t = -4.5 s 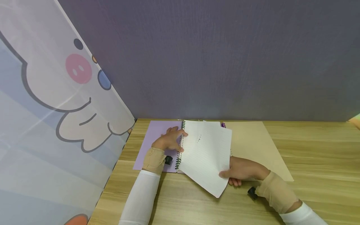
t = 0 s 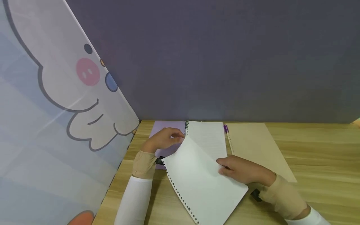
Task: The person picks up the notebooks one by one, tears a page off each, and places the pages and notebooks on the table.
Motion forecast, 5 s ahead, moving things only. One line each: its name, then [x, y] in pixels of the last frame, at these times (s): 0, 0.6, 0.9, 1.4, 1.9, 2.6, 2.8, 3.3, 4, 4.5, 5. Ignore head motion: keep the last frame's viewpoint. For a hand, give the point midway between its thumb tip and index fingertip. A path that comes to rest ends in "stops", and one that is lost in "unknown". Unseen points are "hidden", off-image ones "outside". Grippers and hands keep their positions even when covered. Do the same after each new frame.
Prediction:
purple spiral notebook: [191, 135] [191, 135] [191, 135] [191, 135] [191, 135] [186, 146] [186, 145] [188, 145] [189, 144] [190, 143] [195, 144]
white lined page from the purple notebook: [201, 182] [199, 198] [198, 203] [201, 205] [200, 204] stops
left hand: [182, 141] [167, 155] [164, 154] [173, 163] [174, 167] [175, 167] [176, 167] [177, 162] [164, 157] [153, 140] [165, 132]
right hand: [226, 174] [217, 188] [209, 189] [208, 190] [209, 185] [214, 170] [215, 170] stops

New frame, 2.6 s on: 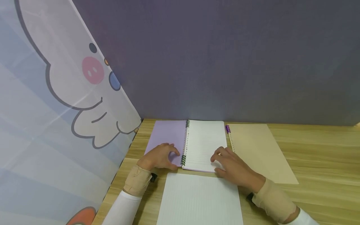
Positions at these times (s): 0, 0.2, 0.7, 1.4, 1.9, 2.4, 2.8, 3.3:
purple spiral notebook: [188, 144] [188, 144] [188, 144] [188, 143] [189, 142] [195, 143] [204, 145] [204, 142]
left hand: [177, 166] [177, 166] [178, 161] [166, 156] [155, 139] [167, 131] [184, 146] [195, 151]

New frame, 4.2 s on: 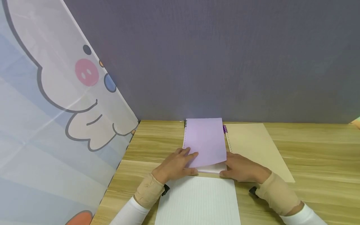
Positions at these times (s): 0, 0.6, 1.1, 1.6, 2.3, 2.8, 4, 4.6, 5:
left hand: [197, 165] [196, 166] [198, 171] [195, 172] [212, 167] [243, 177] [246, 175] [245, 172] [245, 172]
right hand: [217, 169] [237, 157] [251, 153] [251, 151] [252, 150] [251, 150] [270, 142] [279, 150] [283, 154]

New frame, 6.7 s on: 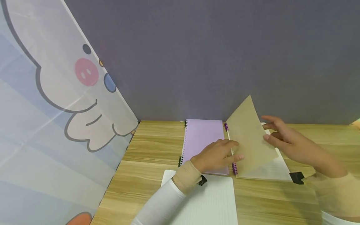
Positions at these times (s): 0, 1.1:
tan spiral notebook: [253, 146] [245, 152]
left hand: [243, 153] [234, 127]
right hand: [268, 129] [240, 137]

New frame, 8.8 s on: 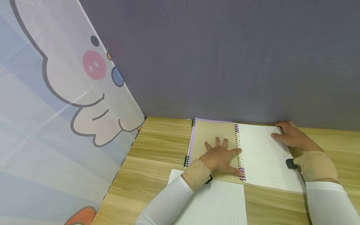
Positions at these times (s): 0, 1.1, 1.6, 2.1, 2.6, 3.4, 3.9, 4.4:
right hand: [279, 130] [284, 128] [283, 131] [286, 133] [283, 134] [278, 146] [278, 146] [282, 143]

